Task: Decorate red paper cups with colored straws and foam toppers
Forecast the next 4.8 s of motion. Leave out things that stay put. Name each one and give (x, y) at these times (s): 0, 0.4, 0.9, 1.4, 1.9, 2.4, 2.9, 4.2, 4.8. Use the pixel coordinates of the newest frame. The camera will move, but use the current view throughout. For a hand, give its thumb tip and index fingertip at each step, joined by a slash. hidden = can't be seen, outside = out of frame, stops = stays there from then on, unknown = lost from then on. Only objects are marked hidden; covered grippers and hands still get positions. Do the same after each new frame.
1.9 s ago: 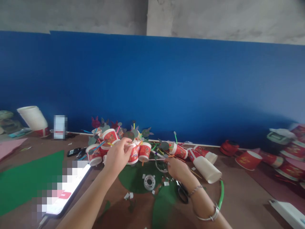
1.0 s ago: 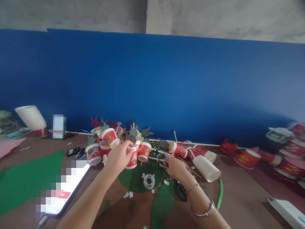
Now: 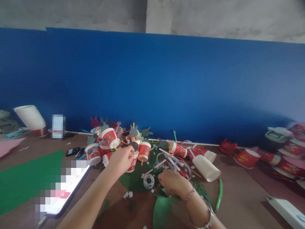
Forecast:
red paper cup with round foam topper and orange straw: (132, 164) (130, 167) (130, 167) (132, 148) (132, 148) (132, 150) (130, 164) (130, 168) (130, 169)
rounded green foam sheet: (165, 209) (177, 202) (170, 211) (168, 207) stops
pale pink straw: (153, 169) (153, 169) (153, 169) (153, 169) (153, 169) (153, 169) (153, 169) (153, 169) (159, 164)
left hand: (131, 156)/(133, 155) (131, 155)/(133, 157) (131, 155)/(133, 157) (126, 142)/(128, 140) (126, 142)/(127, 140) (128, 142)/(129, 142) (131, 152)/(133, 153) (133, 156)/(133, 156) (133, 156)/(133, 158)
right hand: (171, 195)/(163, 189) (176, 186)/(169, 192) (173, 186)/(167, 190) (149, 183)/(146, 170) (149, 175)/(146, 172) (154, 170)/(146, 157) (160, 166)/(150, 155) (164, 168)/(161, 170) (168, 168)/(166, 168)

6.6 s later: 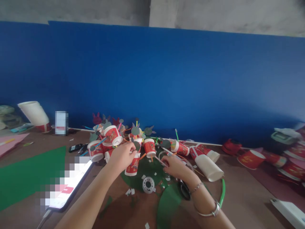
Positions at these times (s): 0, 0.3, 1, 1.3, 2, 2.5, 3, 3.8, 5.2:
red paper cup with round foam topper and orange straw: (132, 166) (132, 167) (131, 167) (132, 166) (133, 162) (134, 163) (134, 159) stops
red paper cup with spiky foam topper: (150, 148) (150, 148) (146, 145) (146, 139) (150, 148) stops
rounded green foam sheet: (171, 206) (171, 206) (171, 206) (171, 206) (171, 206) (171, 206) (171, 206) (173, 205) (177, 191)
pale pink straw: (161, 162) (155, 167) stops
left hand: (134, 151)/(135, 152) (137, 154)/(135, 154) (135, 155)/(134, 155) (133, 154)/(134, 156) (133, 152)/(135, 151) (136, 149)/(139, 146) (146, 170)/(148, 173) outside/(174, 218) (166, 183)/(173, 187)
right hand: (166, 168)/(162, 166) (159, 160)/(162, 165) (147, 150)/(152, 144) (148, 142)/(149, 141) (167, 155)/(163, 154) (170, 162)/(164, 158) (171, 163)/(165, 157) (169, 161)/(163, 160) (183, 150)/(178, 151)

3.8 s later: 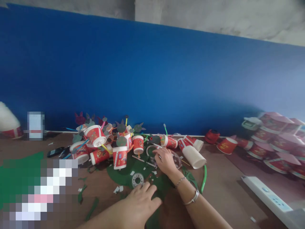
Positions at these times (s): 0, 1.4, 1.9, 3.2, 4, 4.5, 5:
rounded green foam sheet: (160, 194) (159, 179) (160, 203) stops
white tape roll: (138, 180) (138, 180) (138, 180) (143, 171) stops
left hand: outside/(161, 207) (153, 175)/(160, 178) (137, 155)/(143, 155) (125, 177)/(129, 180) (133, 164)/(136, 164) (143, 158)/(141, 154) (145, 162)/(145, 157)
right hand: (157, 155)/(151, 154) (168, 142)/(163, 143) (154, 162)/(149, 164) (142, 173)/(138, 169) (146, 162)/(143, 165) (151, 153)/(147, 154) (172, 162)/(170, 162)

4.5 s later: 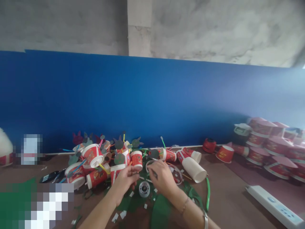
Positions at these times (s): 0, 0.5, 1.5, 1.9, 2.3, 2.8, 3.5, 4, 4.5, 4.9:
left hand: (142, 176)/(140, 171) (144, 180)/(145, 174) (144, 178)/(146, 173) (145, 180)/(147, 171) (144, 178)/(146, 173) (145, 178)/(147, 176) (142, 175)/(144, 179) (143, 170)/(141, 176) (144, 171)/(144, 171) (146, 174)/(147, 174)
right hand: (150, 169)/(146, 171) (173, 178)/(170, 178) (152, 176)/(146, 175) (152, 175)/(146, 175) (151, 176)/(146, 175) (149, 176)/(145, 177) (145, 176)/(145, 182) (153, 169)/(151, 174) (155, 168)/(153, 169) (149, 172)/(150, 176)

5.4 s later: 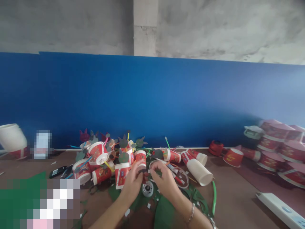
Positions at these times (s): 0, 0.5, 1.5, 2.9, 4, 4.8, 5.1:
small dark green foam piece: (144, 170) (144, 173) (147, 173) (147, 174) (147, 174) (147, 177) (147, 178)
left hand: (145, 172)/(145, 161) (147, 176)/(147, 164) (148, 172)/(146, 177) (145, 175)/(147, 181) (146, 175)/(147, 182) stops
right hand: (153, 170)/(152, 174) (150, 172)/(149, 176) (151, 172)/(150, 176) (150, 175)/(149, 179) (151, 176)/(148, 182) (148, 176)/(147, 183) (148, 177)/(147, 185)

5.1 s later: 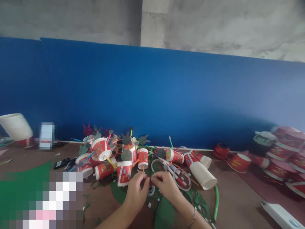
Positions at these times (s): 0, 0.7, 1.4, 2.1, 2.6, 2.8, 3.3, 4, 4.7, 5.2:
red paper cup with round foam topper and orange straw: (124, 172) (124, 172) (124, 172) (124, 172) (124, 172) (124, 172) (124, 172) (124, 172) (130, 165) (144, 177)
small white glue tube: (175, 169) (175, 169) (173, 168) (175, 168) (156, 178) (156, 178) (173, 167) (159, 181) hidden hidden
left hand: (148, 177)/(148, 184) (148, 176)/(147, 183) (147, 175)/(146, 181) (146, 174)/(146, 180) (147, 176)/(147, 181) (147, 177)/(148, 179) (148, 180)/(149, 177) (149, 183)/(150, 185) (137, 163)/(138, 159) (144, 178)/(148, 174)
right hand: (151, 178)/(149, 185) (155, 180)/(156, 185) (176, 170)/(176, 169) (181, 167)/(180, 168) (158, 178)/(154, 176) (158, 178)/(155, 176) (181, 171)/(177, 166) (157, 180)/(154, 182) (158, 171)/(158, 174) (155, 159)/(158, 163)

